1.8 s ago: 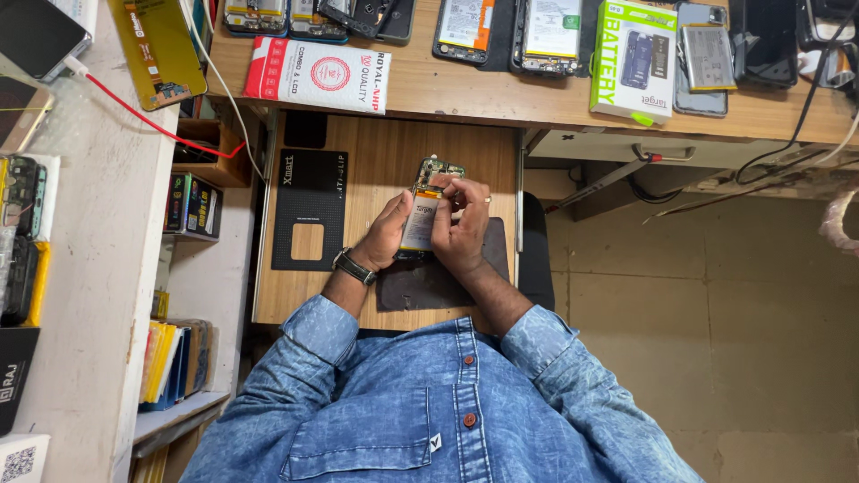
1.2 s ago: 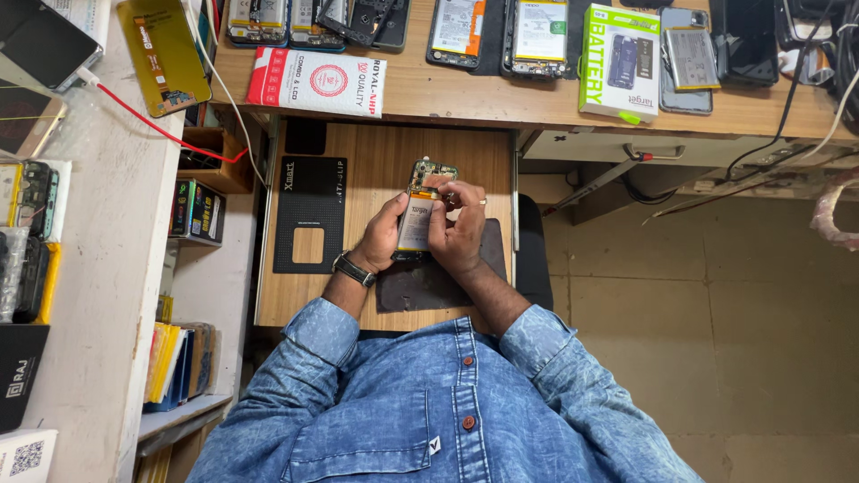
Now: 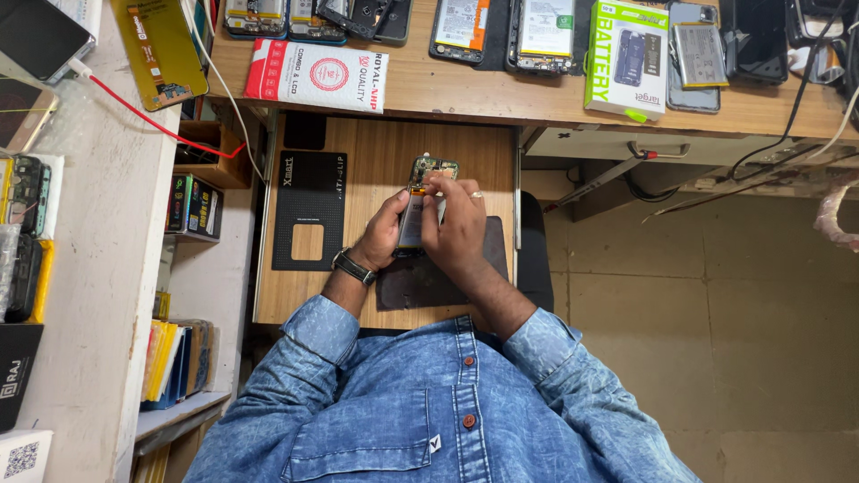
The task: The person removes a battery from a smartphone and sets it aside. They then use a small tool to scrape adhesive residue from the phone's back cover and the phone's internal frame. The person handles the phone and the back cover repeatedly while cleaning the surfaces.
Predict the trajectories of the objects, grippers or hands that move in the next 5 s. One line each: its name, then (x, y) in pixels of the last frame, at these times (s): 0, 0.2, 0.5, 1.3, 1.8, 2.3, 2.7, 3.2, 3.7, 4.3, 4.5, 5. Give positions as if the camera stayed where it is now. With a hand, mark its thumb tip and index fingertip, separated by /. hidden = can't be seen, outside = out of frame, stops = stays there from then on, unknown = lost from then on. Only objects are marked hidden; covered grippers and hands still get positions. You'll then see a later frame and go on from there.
opened smartphone frame: (423, 201) (420, 199) (419, 200) (411, 201) (413, 204) (407, 202) (409, 197) (384, 188) (390, 191) (411, 183) (427, 173) (486, 180)
yellow-edged phone battery: (413, 221) (414, 223) (417, 234) (421, 88) stops
green-backed display panel: hidden hidden hidden hidden hidden hidden hidden hidden (375, 178) (396, 195) stops
left hand: (403, 191)/(433, 193) (402, 193)/(431, 192) (401, 191)/(430, 191) (386, 184)/(430, 185) (397, 189)/(430, 192) (399, 192)/(429, 195) (393, 189)/(429, 189) (366, 193)/(409, 169) (370, 201)/(406, 171) (402, 200)/(407, 178) (405, 203)/(419, 178) (367, 219)/(399, 161)
right hand: (429, 199)/(431, 182) (429, 200)/(429, 176) (434, 228)/(430, 218) (450, 173)/(454, 147) (423, 194)/(431, 179) (421, 193)/(419, 171) (433, 203)/(434, 174) (398, 254)/(410, 229) (408, 253)/(415, 231) (423, 250)/(450, 208) (432, 242)/(468, 204) (462, 240)/(508, 199)

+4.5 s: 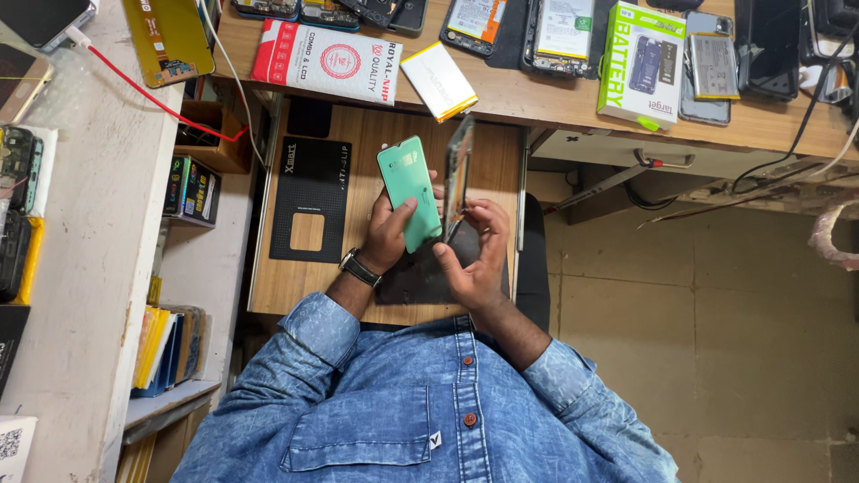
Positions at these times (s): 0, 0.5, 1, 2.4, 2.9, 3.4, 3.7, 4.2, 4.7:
opened smartphone frame: (456, 178) (515, 188) (469, 195) (448, 232) stops
green-backed display panel: (409, 192) (406, 197) (373, 195) (444, 187) (450, 176) (486, 154) (489, 152) (493, 155) (496, 145)
red and white LCD pouch: (326, 62) (326, 62) (326, 62) (326, 62) (326, 62) (327, 68) (318, 98) (363, 152) (385, 180)
left hand: (411, 200)/(427, 176) (375, 216)/(409, 157) (341, 205)/(383, 149) (355, 173)/(430, 184) (408, 193)/(419, 184) (356, 109)/(353, 61) (338, 103)/(343, 83) (405, 167)/(382, 123) (406, 198)/(414, 124)
right hand: (439, 243)/(479, 206) (469, 242)/(518, 203) (456, 255)/(478, 212) (475, 167)/(490, 145) (467, 166)/(495, 141) (508, 139)/(534, 126) (513, 135)/(536, 124) (514, 132)/(539, 113) (507, 131)/(541, 115)

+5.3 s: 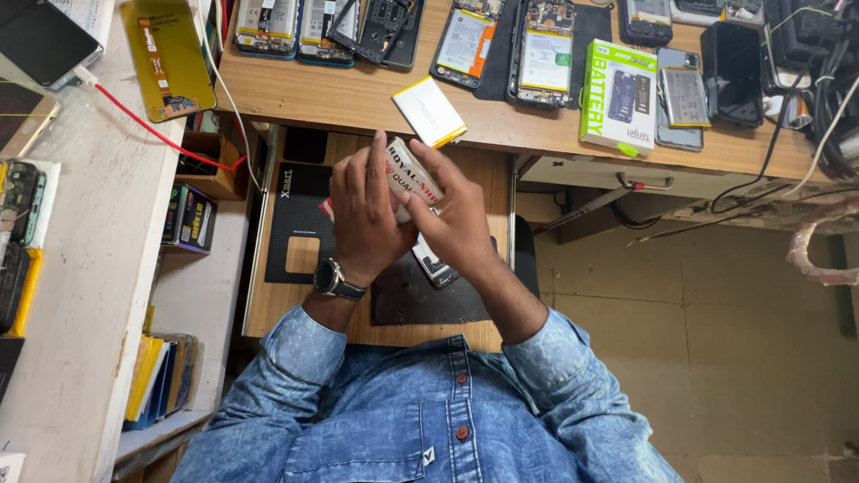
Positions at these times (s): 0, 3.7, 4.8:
red and white LCD pouch: (392, 184) (457, 65) (457, 65)
left hand: (423, 195)/(377, 130) (422, 207)/(422, 208) (423, 208)/(423, 207)
right hand: (405, 192)/(414, 141) outside outside

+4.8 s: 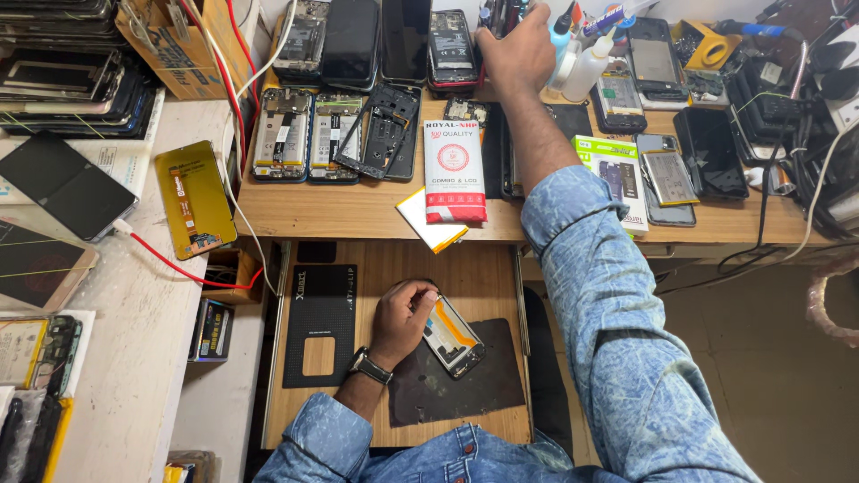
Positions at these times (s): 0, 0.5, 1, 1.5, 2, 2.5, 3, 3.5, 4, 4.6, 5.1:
opened smartphone frame: (447, 333) (448, 333) (446, 333) (444, 332) (440, 326) (440, 326) (435, 320) (431, 314) (437, 304) (433, 321) (423, 347)
silver scraping knife: hidden hidden hidden hidden (401, 273) (416, 285) (473, 309) (464, 311) (475, 329) (466, 313) (475, 334)
dark work mat: (455, 381) (455, 381) (455, 381) (455, 381) (455, 381) (455, 381) (455, 381) (455, 381) (439, 361) (435, 367) (435, 367)
left hand: (433, 293)/(432, 292) (433, 293)/(433, 292) (430, 293)/(430, 292) (428, 290)/(428, 289) (407, 288)/(419, 284) (413, 303)/(421, 280) (418, 303)/(403, 281) (409, 315)/(394, 300) (411, 330)/(397, 321) (421, 298)/(415, 276) (431, 316)/(420, 293)
right hand: (484, 35)/(536, 14) (530, 16)/(542, 5) (532, 2)/(543, 8) unknown

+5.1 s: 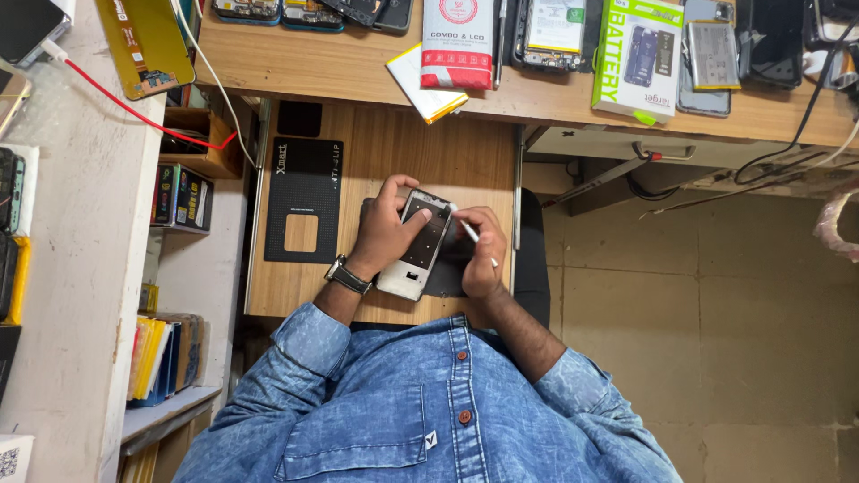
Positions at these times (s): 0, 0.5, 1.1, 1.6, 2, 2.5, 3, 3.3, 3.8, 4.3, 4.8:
opened smartphone frame: (415, 244) (423, 223) (420, 230) (420, 229) (418, 225) (417, 226) (422, 231) stops
silver scraping knife: (472, 235) (468, 241) (458, 248) (454, 249) (455, 249) (460, 246) (466, 240) (464, 241) (458, 253) stops
left hand: (426, 212)/(416, 186) (437, 238)/(421, 182) (438, 249)/(424, 207) (433, 238)/(420, 199) (433, 238)/(419, 198) (432, 238)/(416, 196) (439, 253)/(423, 201) (438, 258)/(428, 204) (439, 254)/(430, 203) stops
right hand: (483, 231)/(459, 215) (451, 229)/(459, 230) (451, 241)/(455, 233) (447, 248)/(446, 237) (450, 250)/(445, 237) (455, 244)/(449, 232) (458, 236)/(455, 216) (457, 239)/(450, 227) (453, 248)/(448, 231) stops

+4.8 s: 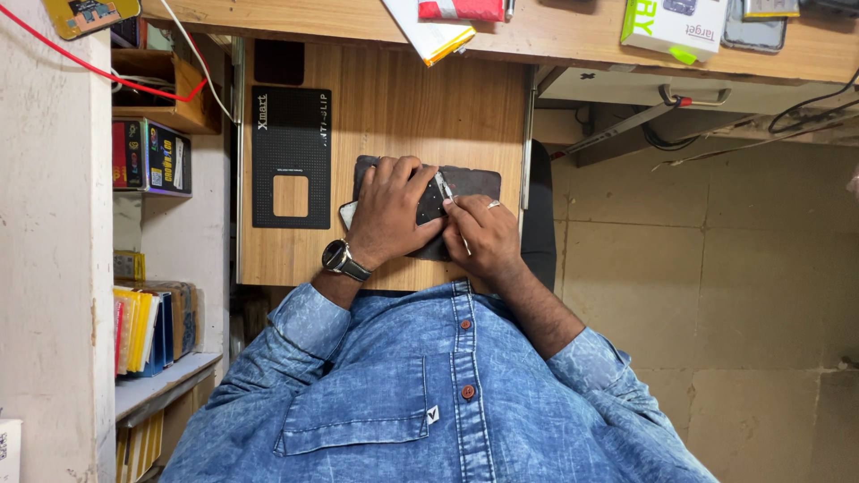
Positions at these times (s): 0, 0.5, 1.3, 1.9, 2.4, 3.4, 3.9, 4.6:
silver scraping knife: (458, 227) (465, 223) (461, 223) (461, 224) (457, 219) (449, 194) (446, 185) (444, 184)

